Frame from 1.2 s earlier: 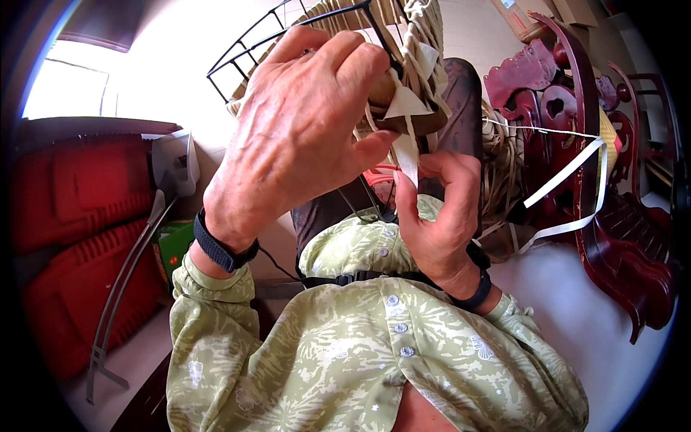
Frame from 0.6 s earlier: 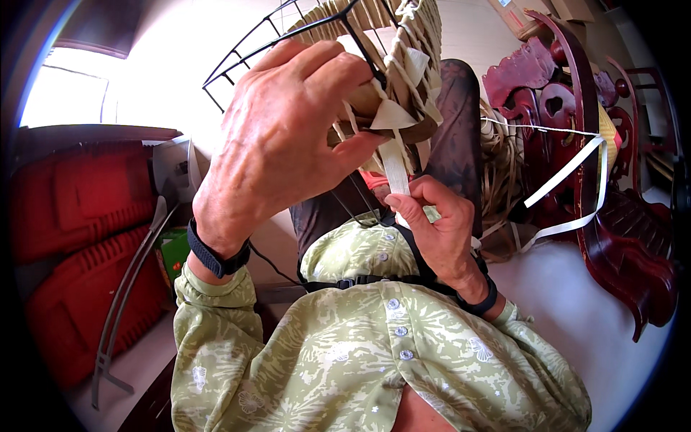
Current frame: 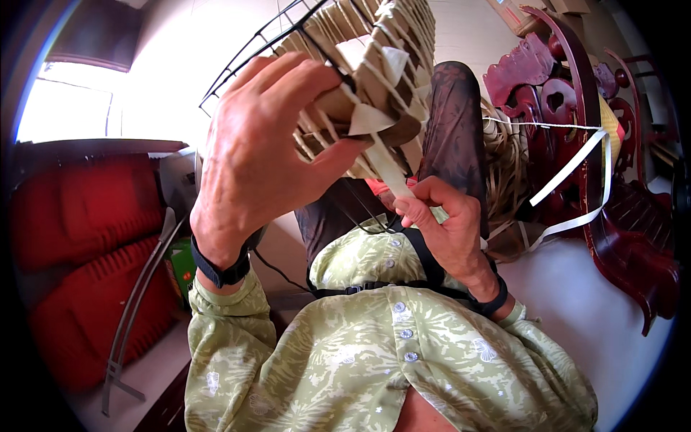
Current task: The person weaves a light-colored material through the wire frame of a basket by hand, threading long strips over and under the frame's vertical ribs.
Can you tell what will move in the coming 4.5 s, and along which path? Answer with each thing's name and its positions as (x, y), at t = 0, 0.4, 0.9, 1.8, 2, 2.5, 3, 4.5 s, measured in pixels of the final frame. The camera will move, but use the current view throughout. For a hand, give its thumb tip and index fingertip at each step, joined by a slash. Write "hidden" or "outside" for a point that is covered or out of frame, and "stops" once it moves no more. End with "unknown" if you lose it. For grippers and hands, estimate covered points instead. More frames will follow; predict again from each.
partly woven black wire basket: (345, 76) (349, 73) (360, 71) (359, 76) (349, 75) (337, 76) (347, 69) (347, 62)
long cream weaving strip: (391, 175) (372, 183) (411, 241) (437, 161) (439, 148) (430, 108) (435, 123) (362, 191)
left hand: (335, 140)/(331, 86) (316, 147)/(310, 99) (305, 154)/(294, 110) (340, 43)/outside (301, 70)/(285, 42) (342, 69)/(319, 67) (385, 80)/(326, 67) (328, 152)/(303, 145)
right hand: (397, 202)/(405, 202) (405, 201)/(407, 196) (396, 145)/(396, 140) (431, 103)/(421, 125) (437, 85)/(423, 107) (431, 104)/(416, 126) (438, 134)/(428, 151) (379, 209)/(390, 193)

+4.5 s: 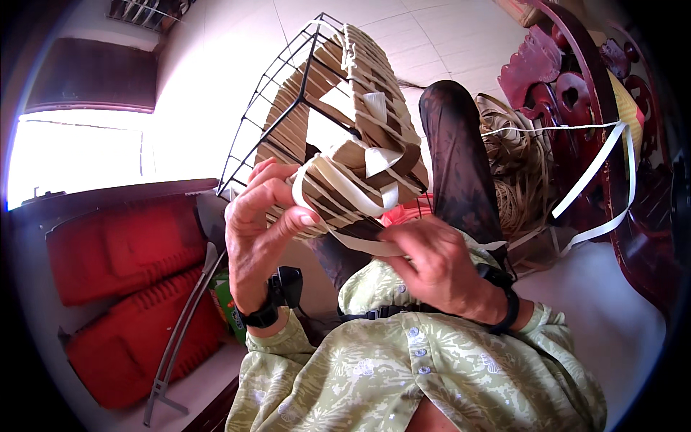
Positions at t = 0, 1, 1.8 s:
partly woven black wire basket: (329, 130) (349, 125) (337, 129)
long cream weaving strip: (362, 244) (298, 243) (302, 258)
left hand: (322, 220)/(305, 211) (266, 192)/(279, 177) (262, 218)/(264, 220)
right hand: (384, 253)/(390, 240) (323, 265)/(344, 235) (393, 204)/(393, 223)

